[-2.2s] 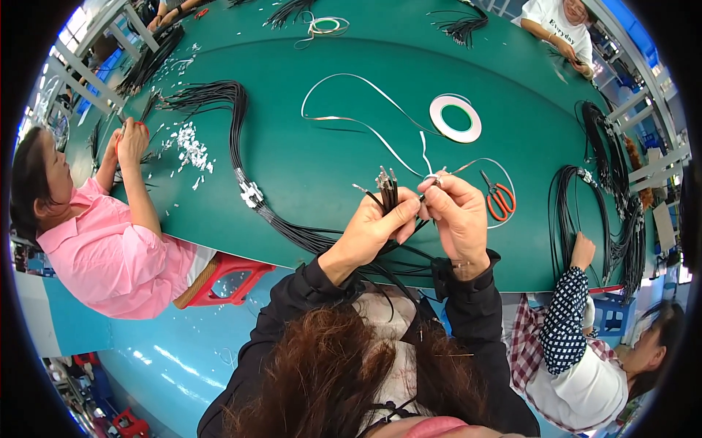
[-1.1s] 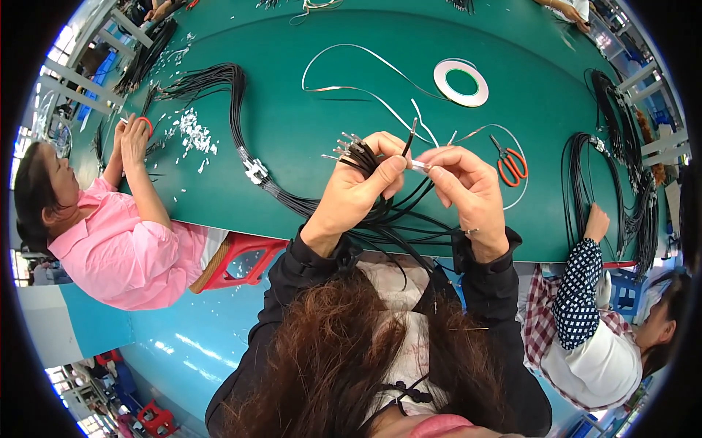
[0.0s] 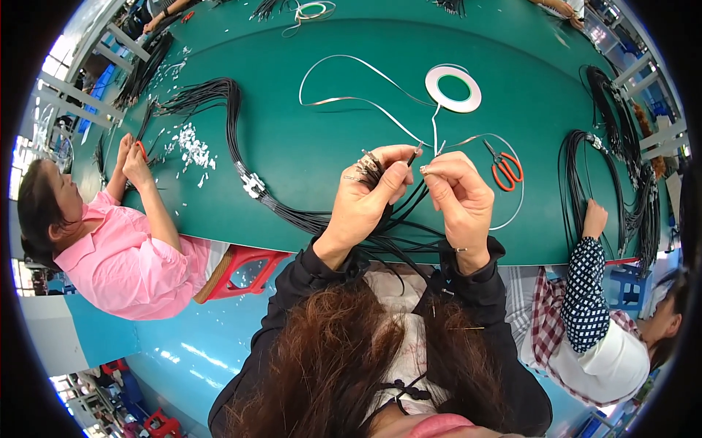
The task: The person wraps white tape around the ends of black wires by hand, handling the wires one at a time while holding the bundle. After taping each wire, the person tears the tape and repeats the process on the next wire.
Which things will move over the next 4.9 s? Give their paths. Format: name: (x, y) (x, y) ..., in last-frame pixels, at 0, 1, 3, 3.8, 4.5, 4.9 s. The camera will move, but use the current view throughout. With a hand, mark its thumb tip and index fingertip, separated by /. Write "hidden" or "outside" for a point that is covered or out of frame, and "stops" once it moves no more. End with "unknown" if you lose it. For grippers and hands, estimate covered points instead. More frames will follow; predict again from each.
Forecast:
white tape strip: (428, 166) (435, 159) (444, 161) (430, 160) (425, 160) (424, 161)
left hand: (402, 165)/(415, 163) (416, 168)/(420, 167) (430, 188)/(433, 174) (415, 177)/(422, 164) (409, 177)/(414, 166) (414, 174)/(419, 169)
right hand: (430, 179)/(427, 173) (438, 173)/(441, 167) (445, 174)/(449, 173) (429, 172)/(427, 172) (425, 171)/(422, 158) (428, 171)/(425, 162)

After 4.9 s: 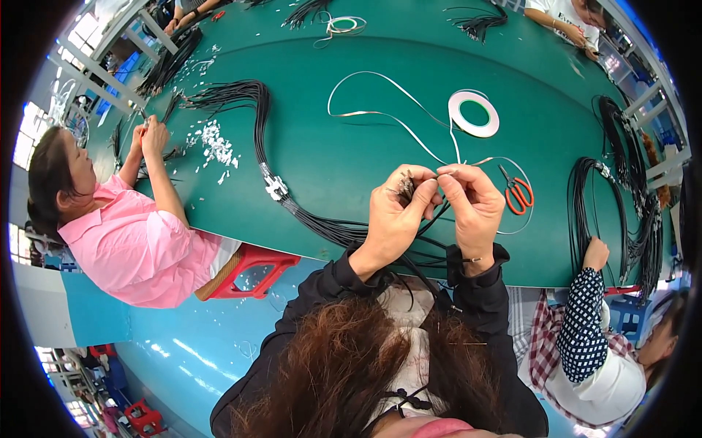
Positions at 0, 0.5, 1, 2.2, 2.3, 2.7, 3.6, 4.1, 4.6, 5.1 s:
white tape strip: (441, 171) (441, 170) (446, 174) (446, 163) (444, 162) (445, 163) (443, 163) (437, 167) (439, 179) (464, 167)
left hand: (431, 182)/(435, 179) (424, 178)/(433, 178) (429, 180)/(438, 188) (427, 174)/(434, 178) (426, 172)/(433, 176) (423, 171)/(431, 182) (420, 168)/(427, 184) (414, 168)/(419, 187) (420, 177)/(421, 199) (437, 179)/(441, 194)
right hand: (444, 180)/(442, 172) (442, 180)/(440, 172) (445, 185)/(445, 175) (446, 175)/(441, 159) (446, 175)/(440, 158) (444, 175)/(443, 163) (445, 175)/(442, 169) (443, 174)/(436, 168) (447, 182)/(441, 179) (470, 183)/(463, 173)

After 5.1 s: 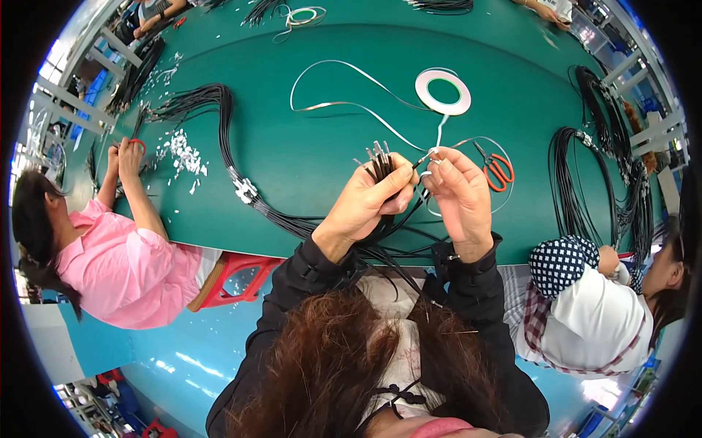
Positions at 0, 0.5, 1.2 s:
white tape strip: (434, 151) (428, 160) (418, 152)
left hand: (407, 166)/(412, 181) (401, 171)/(409, 172) (398, 182)/(406, 188)
right hand: (442, 167)/(434, 157) (465, 159)/(458, 151) (442, 155)/(423, 155)

